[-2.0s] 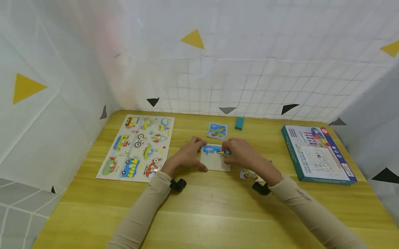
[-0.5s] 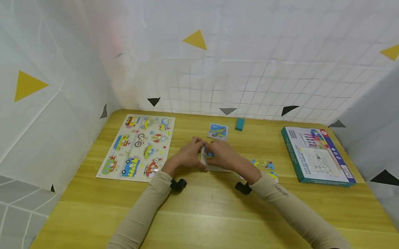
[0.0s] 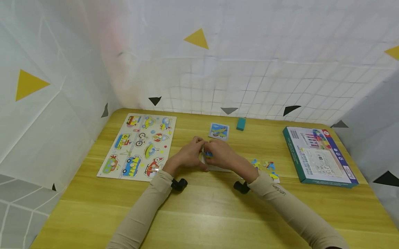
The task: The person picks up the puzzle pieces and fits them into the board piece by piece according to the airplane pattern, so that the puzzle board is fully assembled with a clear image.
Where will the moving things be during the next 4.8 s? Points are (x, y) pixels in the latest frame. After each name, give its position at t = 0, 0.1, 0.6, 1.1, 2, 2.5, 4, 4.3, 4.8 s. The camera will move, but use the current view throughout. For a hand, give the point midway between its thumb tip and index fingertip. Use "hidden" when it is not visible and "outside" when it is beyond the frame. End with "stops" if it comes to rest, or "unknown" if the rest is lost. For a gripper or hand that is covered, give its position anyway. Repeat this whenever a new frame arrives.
right hand: (209, 158) (209, 157) (209, 158) (209, 157) (223, 159) (240, 161) (256, 165) stops

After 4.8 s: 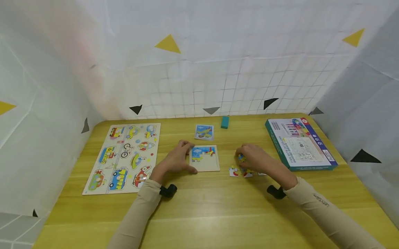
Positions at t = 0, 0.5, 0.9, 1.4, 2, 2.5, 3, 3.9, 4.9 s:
mostly yellow puzzle piece: (241, 158) (242, 159) (240, 154) (239, 153) (234, 152) (230, 152) (223, 152) (214, 153) (206, 154)
right hand: (241, 161) (242, 161) (240, 158) (239, 156) (235, 156) (230, 156) (223, 156) (214, 158) (207, 158)

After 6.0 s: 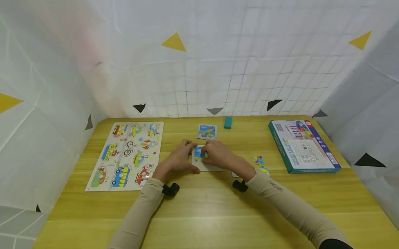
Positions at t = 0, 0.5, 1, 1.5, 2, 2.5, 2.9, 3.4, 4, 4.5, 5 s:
right hand: (206, 158) (206, 160) (207, 160) (213, 155) (226, 152) (239, 152) (251, 151) (257, 154) (258, 161) stops

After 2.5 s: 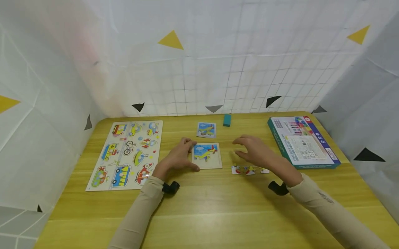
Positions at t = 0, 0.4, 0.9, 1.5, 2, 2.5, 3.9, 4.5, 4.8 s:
mostly blue puzzle piece: hidden hidden hidden (259, 157) (259, 155) (260, 156) (261, 152) (254, 151) (249, 150)
right hand: (238, 149) (250, 149) (256, 152) (257, 158) (257, 157) (259, 158) (261, 156) (254, 152) (249, 151)

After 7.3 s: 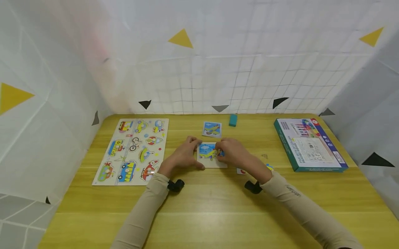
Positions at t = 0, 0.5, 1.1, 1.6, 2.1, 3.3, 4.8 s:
white and red puzzle piece: (240, 171) (240, 171) (240, 171) (240, 171) (240, 171) (240, 168) (223, 160)
right hand: (221, 155) (219, 155) (218, 157) (218, 157) (221, 153) (241, 170) (224, 164)

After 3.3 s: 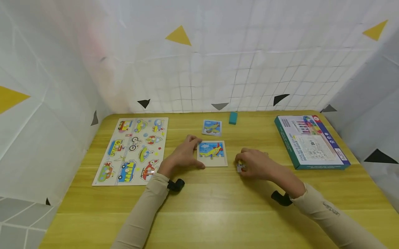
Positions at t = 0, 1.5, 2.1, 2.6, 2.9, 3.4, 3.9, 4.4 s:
white and red puzzle piece: (241, 167) (223, 159) (213, 160) (206, 161) stops
right hand: (241, 169) (225, 163) (215, 163) (208, 163) (207, 162) (206, 164) (205, 163) (215, 157)

